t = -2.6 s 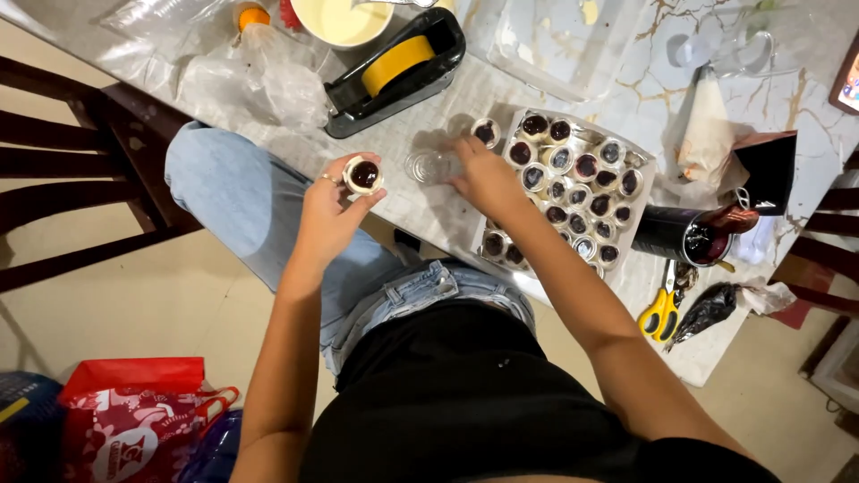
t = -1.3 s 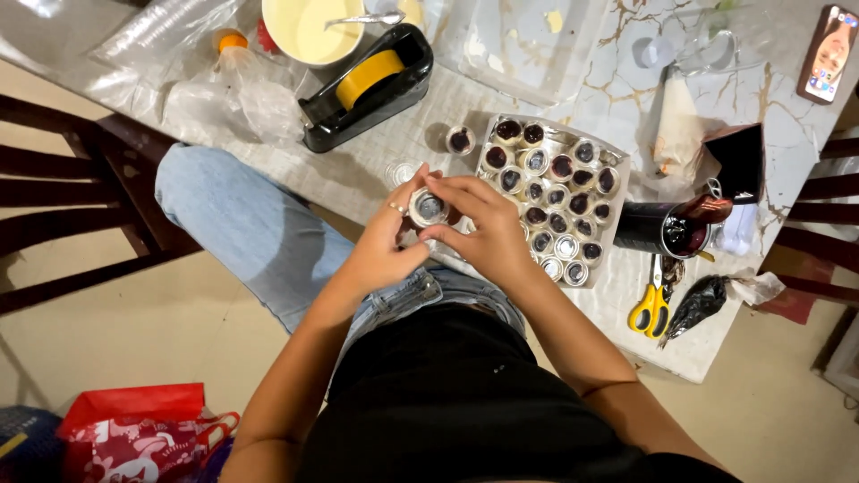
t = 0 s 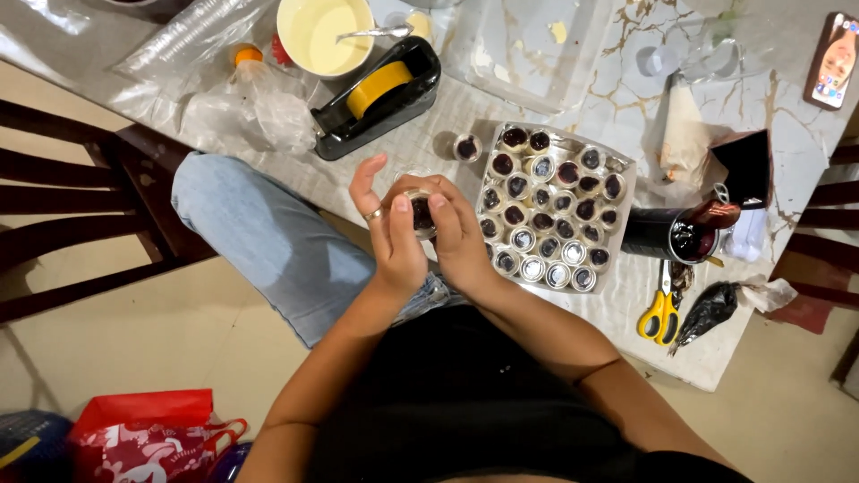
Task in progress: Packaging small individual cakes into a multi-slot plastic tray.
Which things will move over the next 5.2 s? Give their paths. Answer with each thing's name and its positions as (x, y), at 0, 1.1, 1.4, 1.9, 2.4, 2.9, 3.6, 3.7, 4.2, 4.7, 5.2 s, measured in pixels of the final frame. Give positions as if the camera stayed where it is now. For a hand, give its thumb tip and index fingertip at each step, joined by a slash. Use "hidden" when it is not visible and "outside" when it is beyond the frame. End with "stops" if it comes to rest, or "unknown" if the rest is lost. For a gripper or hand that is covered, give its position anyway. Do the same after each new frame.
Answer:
small cake cup with dark topping: (421, 215) (438, 221) (460, 209) (581, 146) (578, 149) (570, 148) (558, 147) stops
small cake cup with dark topping: (540, 141) (540, 141) (540, 141) (540, 141) (540, 141) (540, 141) (520, 155) (468, 168) (346, 192) (377, 194) (405, 203)
small clear plastic lid: (421, 212) (437, 218) (458, 208) (580, 147) (577, 149) (570, 148) (558, 147) stops
small clear plastic lid: hidden hidden hidden hidden hidden hidden hidden hidden hidden (409, 183) (407, 203)
left hand: (403, 200)/(381, 158) (420, 198)/(378, 146) (441, 189)/(413, 149) (468, 199)/(458, 165) (461, 196)/(460, 172) (456, 195)/(458, 174) (454, 199)/(448, 152) (447, 201)/(446, 139) (373, 203)/(331, 151) (394, 205)/(356, 165) (404, 228)/(401, 165)
right hand: (434, 196)/(408, 195) (452, 203)/(426, 192) (467, 207)/(456, 198) (592, 138)/(586, 140) (568, 143)/(579, 139) (534, 156)/(562, 140) (510, 173)/(532, 148) (467, 191)/(485, 154) (432, 205)/(411, 161) (414, 209)/(413, 163) (407, 229)/(416, 183)

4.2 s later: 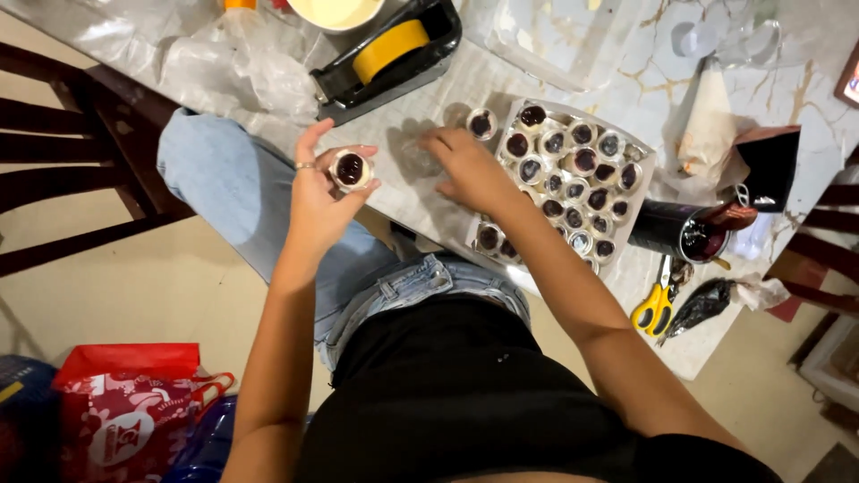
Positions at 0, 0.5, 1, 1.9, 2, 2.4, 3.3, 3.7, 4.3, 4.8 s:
small cake cup with dark topping: (350, 170) (384, 175) (416, 190) (428, 208) (429, 207) (425, 207) (425, 204) (433, 208) (442, 212) (445, 201)
small clear plastic lid: hidden (419, 167) (418, 190) (434, 210) (434, 208) (425, 208) (425, 203) (433, 208) (442, 212) (445, 198)
left hand: (379, 185)/(336, 124) (401, 189)/(363, 142) (412, 216)/(415, 149) (428, 191)/(374, 150) (426, 189)/(373, 147) (411, 179)/(379, 139) (401, 161)/(399, 143) (412, 176)/(427, 175) (413, 174)/(443, 153) (428, 173)/(416, 130)
right hand: (440, 189)/(421, 140) (423, 194)/(426, 145) (416, 218)/(430, 170) (456, 190)/(421, 164) (457, 189)/(424, 165) (440, 192)/(424, 164) (407, 224)/(444, 163) (419, 243)/(436, 225) (410, 235)/(418, 237) (435, 235)/(467, 194)

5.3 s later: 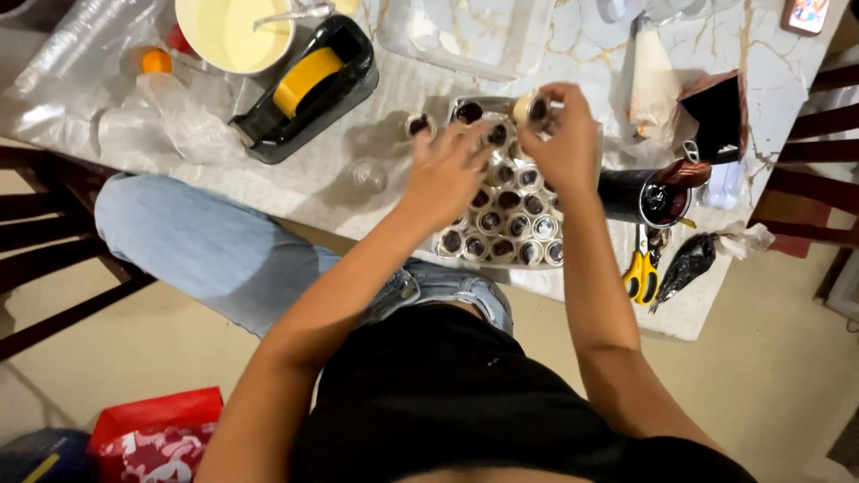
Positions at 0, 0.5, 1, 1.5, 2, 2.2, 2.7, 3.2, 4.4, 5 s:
small cake cup with dark topping: (533, 110) (504, 114) (495, 118) hidden hidden hidden (480, 123) stops
small cake cup with dark topping: (468, 114) (468, 114) (468, 114) (466, 120) (466, 123) (473, 120) (368, 178) (276, 213) (354, 215) (357, 225)
small clear plastic lid: (537, 109) (506, 112) (495, 116) hidden hidden hidden (480, 123) stops
left hand: (475, 178)/(483, 147) (501, 194)/(500, 147) (490, 199)/(501, 173) (427, 181)/(439, 160) (456, 193)/(457, 158) (453, 194)/(456, 160) (375, 197)/(359, 158) (288, 224)/(259, 196) (335, 215)/(347, 190) (328, 213)/(342, 196)
right hand: (515, 129)/(538, 97) (497, 138)/(509, 97) (495, 131)/(500, 101) (487, 145)/(470, 110) (485, 130)/(468, 103) (487, 141)/(475, 100) (389, 204)/(381, 145) (365, 205)/(346, 167) (348, 245)/(347, 199) (362, 215)/(348, 191)

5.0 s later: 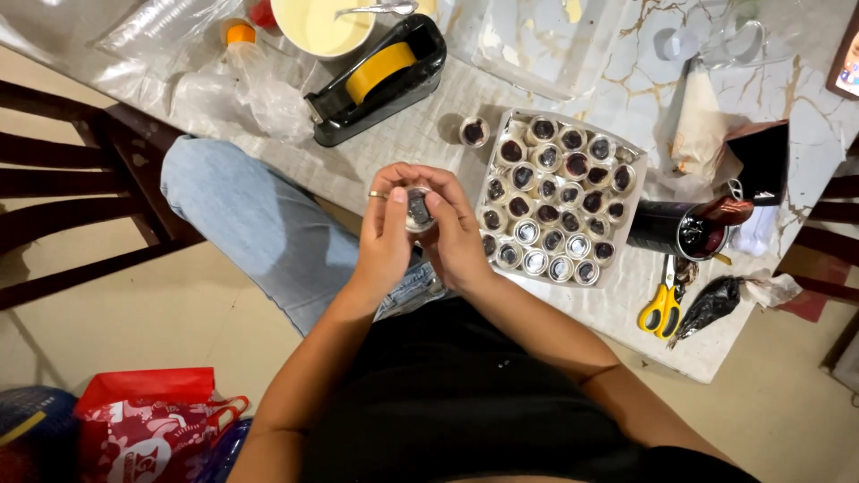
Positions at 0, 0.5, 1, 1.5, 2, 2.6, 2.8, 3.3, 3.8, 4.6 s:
small cake cup with dark topping: (417, 208) (401, 199) (401, 214) (419, 230) (433, 230) (482, 230) (477, 236) (480, 242) (484, 258) (506, 183)
small clear plastic lid: (417, 207) (401, 196) (400, 209) (412, 210) (428, 209) (486, 210) (481, 211) (487, 220) (491, 235) (508, 179)
left hand: (400, 190)/(414, 176) (378, 172)/(402, 169) (391, 184)/(403, 204) (385, 185)/(429, 207) (395, 203)/(420, 167) (475, 262)/(473, 200) (477, 271)/(467, 203) (477, 273)/(472, 211) (481, 288)/(480, 233) (470, 209)/(473, 154)
right hand: (429, 197)/(419, 173) (410, 224)/(409, 179) (417, 258)/(396, 225) (440, 249)/(407, 219) (454, 250)/(423, 220) (464, 250)/(489, 195) (473, 255)/(499, 201) (476, 261)/(507, 205) (481, 272)/(510, 230) (499, 195)/(520, 176)

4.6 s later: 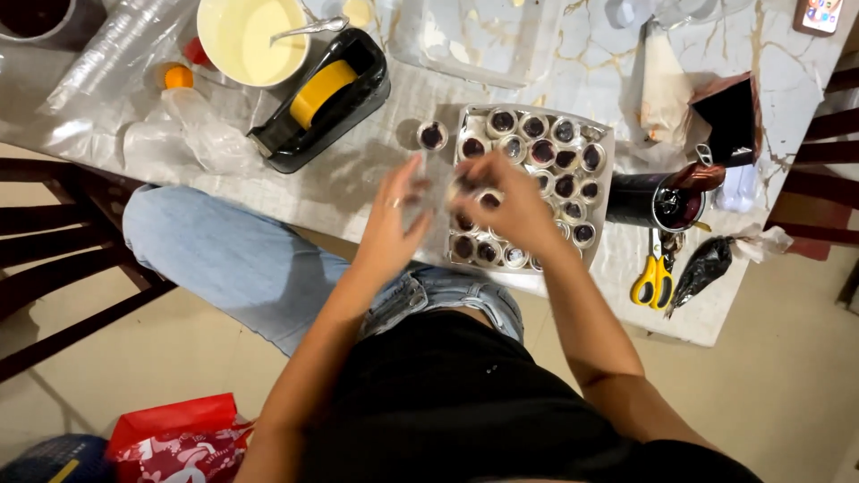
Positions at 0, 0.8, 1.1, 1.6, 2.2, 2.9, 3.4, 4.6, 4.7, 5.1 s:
small cake cup with dark topping: (464, 185) (480, 117) (492, 120) (486, 112) (481, 112) (480, 107) (488, 111) stops
small cake cup with dark topping: (592, 157) (592, 157) (592, 157) (592, 157) (592, 157) (592, 157) (592, 157) (600, 149) (600, 149) (595, 129)
small clear plastic lid: (466, 181) (480, 116) (499, 120) hidden hidden (480, 107) (488, 111) stops
left hand: (432, 216)/(425, 160) (482, 185)/(467, 136) (472, 155)/(469, 127) (465, 99)/(471, 87) (465, 101)/(476, 76) (488, 115)/(492, 105) (493, 121)/(498, 99) (563, 175)/(580, 127) (564, 174)/(581, 129) (568, 173)/(580, 145)
right hand: (459, 199)/(477, 176) (483, 139)/(481, 112) (500, 136)/(499, 108) (492, 135)/(486, 109) (487, 126)/(489, 115) (515, 125)/(520, 101) (534, 127)/(535, 115) (610, 160)/(617, 132) (605, 161)/(617, 127) (607, 141)/(609, 124)

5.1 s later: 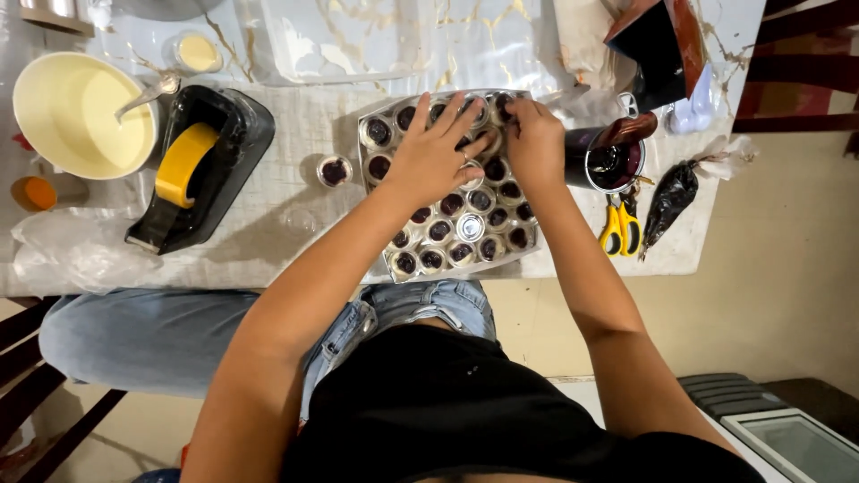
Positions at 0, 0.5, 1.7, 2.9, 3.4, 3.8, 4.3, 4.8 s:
small cake cup with dark topping: (334, 172) (334, 172) (324, 170) (522, 141) (512, 141) stops
left hand: (482, 174)/(488, 137) (477, 176)/(491, 131) (265, 285)/(250, 262) (500, 206)/(490, 168) (492, 203)/(481, 168) (470, 219)/(472, 162) (466, 232)/(470, 174) (463, 251)/(476, 193)
right hand: (517, 122)/(513, 104) (514, 131)/(510, 112) (345, 176)/(325, 157) (518, 142)/(518, 123) (509, 153)/(513, 135) (510, 158)/(508, 129) (462, 209)/(500, 148) (466, 236)/(500, 167)

